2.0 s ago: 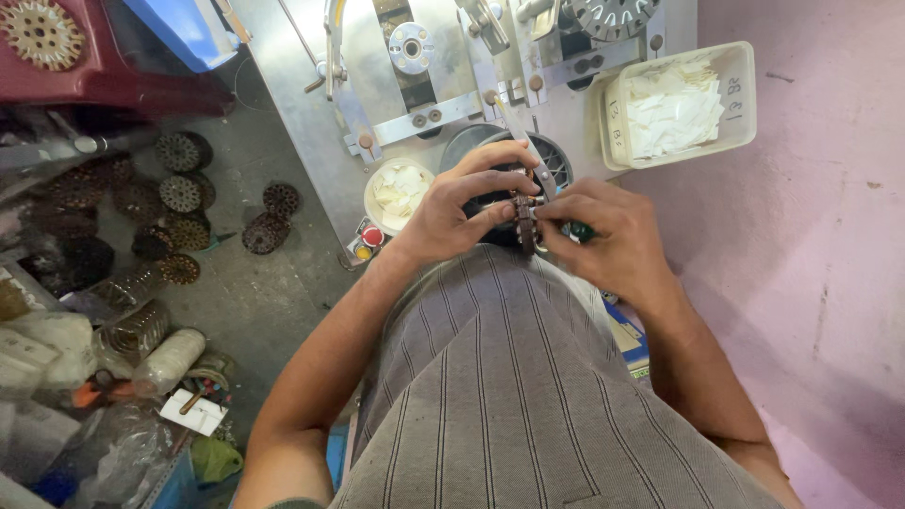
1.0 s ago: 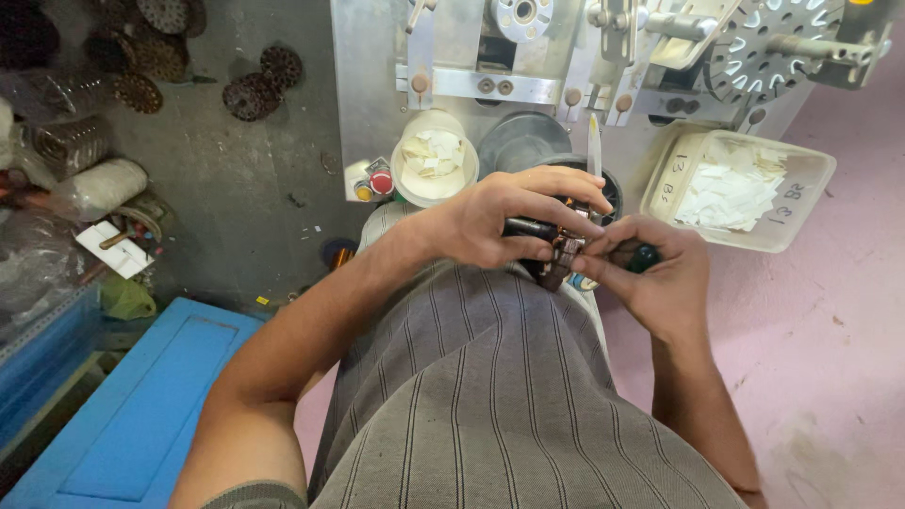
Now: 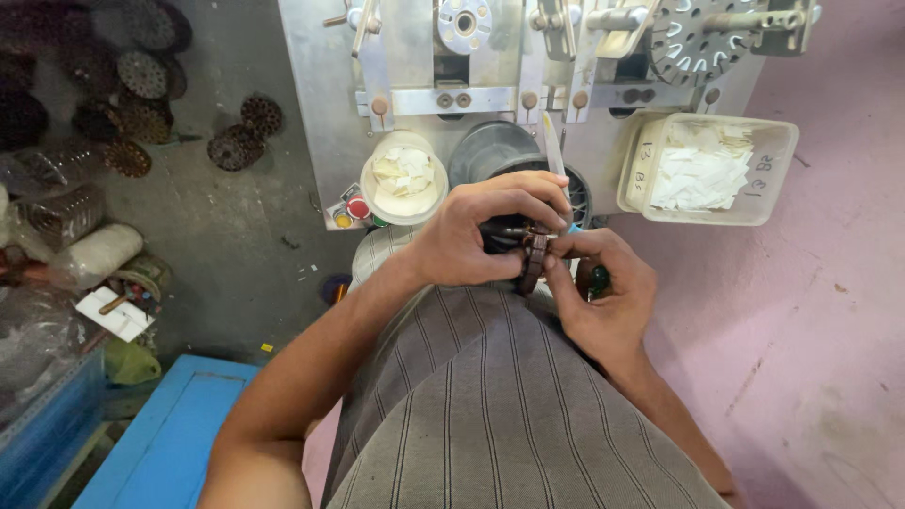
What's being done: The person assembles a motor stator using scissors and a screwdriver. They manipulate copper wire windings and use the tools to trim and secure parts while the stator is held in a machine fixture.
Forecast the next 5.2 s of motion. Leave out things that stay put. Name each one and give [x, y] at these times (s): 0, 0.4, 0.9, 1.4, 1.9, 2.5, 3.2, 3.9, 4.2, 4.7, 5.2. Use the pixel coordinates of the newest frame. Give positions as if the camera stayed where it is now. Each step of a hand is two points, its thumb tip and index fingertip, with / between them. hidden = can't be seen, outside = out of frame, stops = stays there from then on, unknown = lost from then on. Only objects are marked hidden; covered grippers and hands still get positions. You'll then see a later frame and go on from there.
copper-wound stator on shaft: [536, 254] [538, 262] [552, 266] [568, 265] [570, 264] [560, 270] [568, 273] [501, 219] stops
green-handled screwdriver: [597, 280] [593, 260] [673, 301] [601, 358] [633, 340] [620, 306] [652, 274] [645, 181] [650, 166] [645, 186] [590, 254]
left hand: [522, 255]/[551, 225] [522, 263]/[555, 234] [561, 309]/[599, 226] [549, 271]/[606, 239] [554, 279]/[588, 256] [547, 280]/[580, 259] [553, 270]/[580, 255] [412, 150]/[406, 152] [420, 159]/[411, 156] [429, 190]/[404, 181] [452, 248]/[455, 224]
right hand: [552, 256]/[560, 250] [556, 256]/[568, 254] [671, 301]/[713, 286] [575, 353]/[621, 372] [606, 317]/[673, 373] [595, 293]/[642, 302] [607, 275]/[668, 254] [603, 195]/[670, 123] [606, 189]/[662, 101] [620, 197]/[611, 143] [545, 250]/[553, 231]

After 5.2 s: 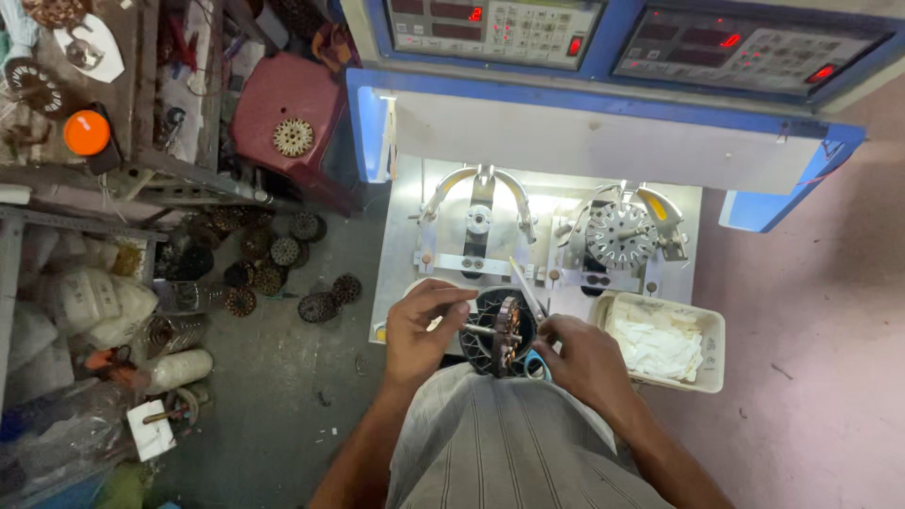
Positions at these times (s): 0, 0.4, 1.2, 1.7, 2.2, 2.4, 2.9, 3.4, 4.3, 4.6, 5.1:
copper-wound stator on shaft: [505, 335] [505, 335] [505, 335] [505, 335] [505, 335] [505, 335] [505, 335] [505, 335] [492, 365] stops
green-handled screwdriver: [560, 329] [526, 360] [512, 394] [517, 380] [515, 390] [509, 391] [513, 390] [537, 381] hidden hidden [519, 365]
small white insulation paper piece: [471, 305] [491, 342] [483, 357] [491, 354] [489, 359] [487, 356] [485, 358] [505, 354] [504, 342] stops
left hand: [466, 306]/[471, 289] [481, 343]/[485, 332] [476, 356]/[480, 343] [482, 349]/[488, 342] [482, 362]/[486, 352] [478, 354]/[484, 346] [477, 357]/[481, 346] [484, 356]/[497, 332] [479, 347]/[502, 321] [480, 349]/[502, 321] [482, 341]/[500, 321]
right hand: [535, 344]/[542, 333] [497, 353]/[503, 340] [491, 365]/[498, 355] [489, 363]/[503, 352] [493, 365]/[503, 355] [491, 369]/[499, 357] [492, 366]/[497, 351] [506, 362]/[519, 350] [506, 352]/[513, 343] [504, 351]/[510, 343] [501, 349]/[507, 336]

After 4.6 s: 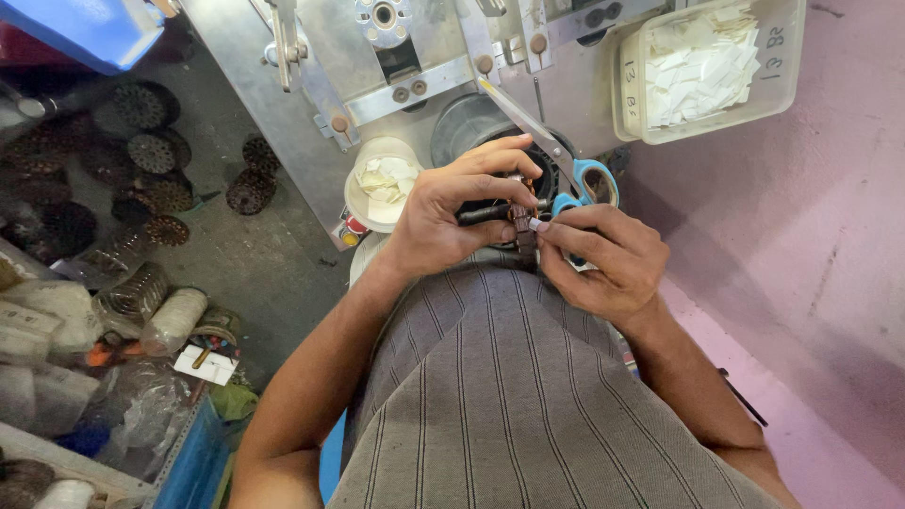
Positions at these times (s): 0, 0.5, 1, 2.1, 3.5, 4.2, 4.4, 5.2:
copper-wound stator on shaft: [522, 221] [520, 221] [519, 228] [512, 238] [522, 226] [524, 217] stops
green-handled screwdriver: hidden [574, 252] [591, 209] [581, 201] [592, 309] [568, 302] [537, 310] [618, 179]
left hand: [509, 243]/[527, 202] [508, 233]/[524, 201] [507, 243]/[528, 203] [497, 249]/[514, 214] [514, 247]/[541, 206] [520, 230]/[546, 190] [519, 233]/[541, 199] [525, 236]/[546, 201]
right hand: [542, 232]/[550, 228] [540, 236]/[543, 222] [540, 231]/[542, 215] [535, 234]/[543, 214] [567, 275]/[633, 335] [553, 288]/[588, 316] [519, 301]/[525, 342] [590, 191]/[641, 133]

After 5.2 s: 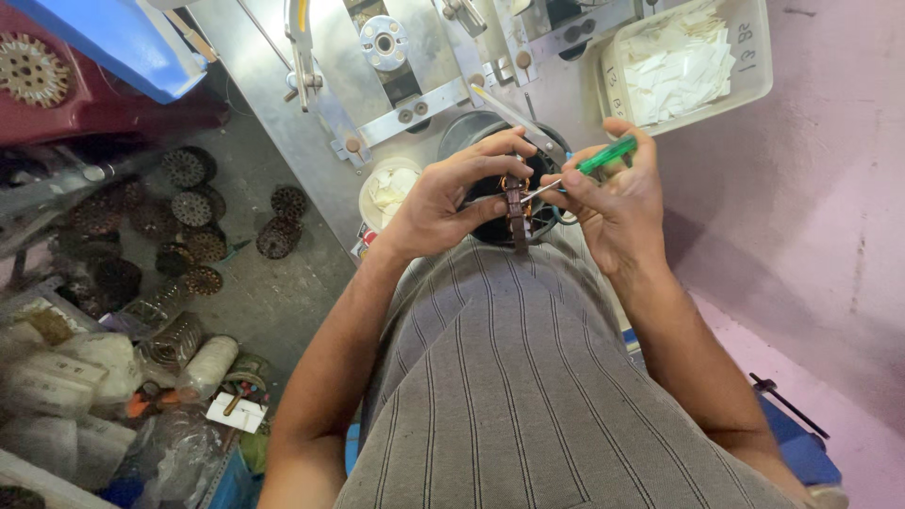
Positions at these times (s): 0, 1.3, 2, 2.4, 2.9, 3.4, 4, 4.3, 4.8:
copper-wound stator on shaft: [516, 206] [519, 208] [519, 205] [516, 192] [511, 187] stops
green-handled screwdriver: [594, 161] [614, 188] [608, 142] [615, 205] [596, 189] [587, 193] [623, 267] [578, 278] [604, 219]
blue-handled scissors: [546, 146] [546, 146] [546, 146] [546, 146] [546, 146] [554, 149] [580, 213] [534, 220] [575, 168]
small white insulation paper piece: hidden hidden hidden hidden hidden hidden [433, 182] [474, 150] [471, 183]
left hand: [509, 214]/[523, 177] [506, 211]/[525, 173] [509, 210]/[524, 168] [502, 199]/[505, 151] [414, 184]/[413, 177] [411, 199]/[416, 196] [426, 186]/[425, 169] [473, 173]/[464, 138] [462, 192]/[463, 170]
right hand: [567, 172]/[611, 120] [567, 199]/[666, 137] [566, 169]/[636, 69] [572, 207]/[638, 188] [584, 189]/[586, 169] [571, 198]/[584, 164] [583, 297]/[571, 246] [526, 306]/[528, 262] [557, 216]/[602, 186]

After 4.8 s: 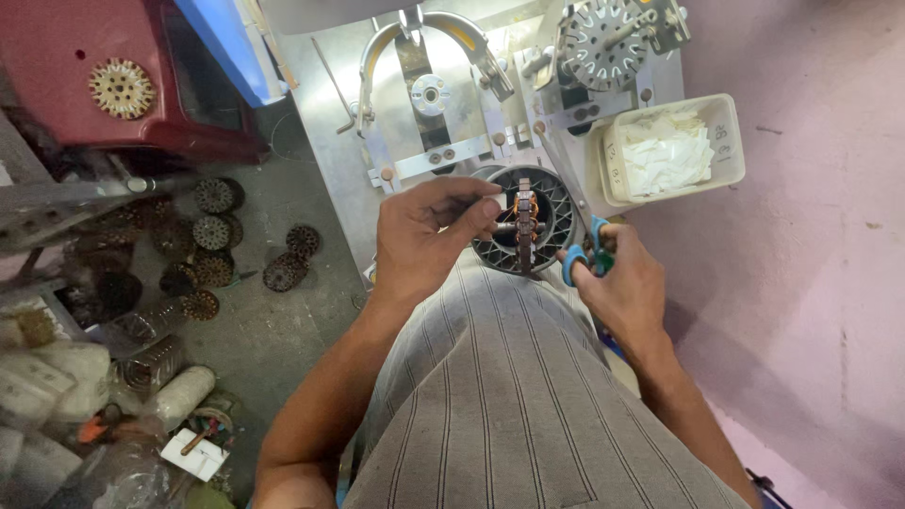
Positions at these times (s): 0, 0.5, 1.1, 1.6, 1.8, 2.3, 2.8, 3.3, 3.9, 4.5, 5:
green-handled screwdriver: [602, 262] [597, 273] [588, 279] [583, 284] [577, 286] [580, 283] [580, 286] [582, 272] [565, 273] [558, 278] [576, 249]
blue-handled scissors: [578, 215] [551, 200] stops
small white insulation paper piece: [499, 201] [531, 250] [533, 255] [537, 256] [537, 254] [536, 259] [534, 263] [538, 256] [539, 238] [536, 239] hidden
left hand: [491, 206]/[493, 190] [520, 251]/[518, 240] [526, 257]/[527, 243] [528, 252]/[531, 241] [525, 250]/[529, 240] [534, 278]/[536, 264] [527, 266]/[528, 253] [525, 265]/[530, 250] [513, 243]/[530, 214] stops
right hand: [561, 255]/[602, 234] [543, 266]/[551, 240] [544, 260]/[553, 245] [547, 258]/[555, 248] [548, 258]/[555, 247] [546, 267]/[547, 253] [545, 271]/[549, 256] [541, 268]/[547, 247] [541, 249]/[550, 240] [538, 249]/[544, 238] [539, 250]/[541, 233]

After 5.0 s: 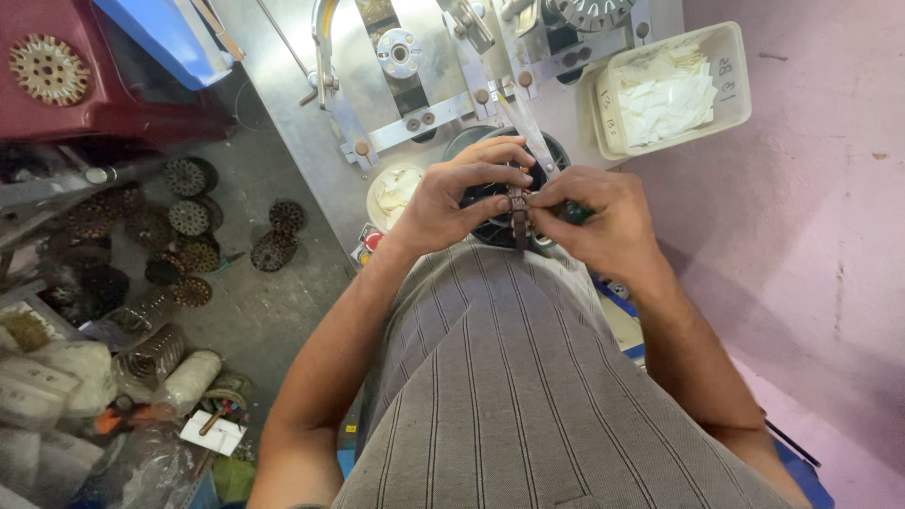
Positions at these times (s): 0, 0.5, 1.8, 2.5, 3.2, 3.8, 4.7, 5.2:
green-handled screwdriver: [574, 213] [583, 192] [629, 234] [526, 288] [584, 233] [611, 176] [581, 212] [568, 227]
left hand: [508, 212]/[523, 184] [505, 224]/[520, 187] [529, 245]/[524, 134] [517, 212]/[535, 186] [516, 216]/[534, 187] [514, 213]/[532, 186] [426, 196]/[421, 192] [413, 198]/[415, 188]
right hand: [534, 217]/[535, 199] [537, 214]/[540, 201] [582, 228]/[673, 213] [511, 284]/[496, 315] [555, 222]/[603, 237] [571, 187]/[629, 145] [581, 208]/[576, 190] [547, 228]/[570, 201]

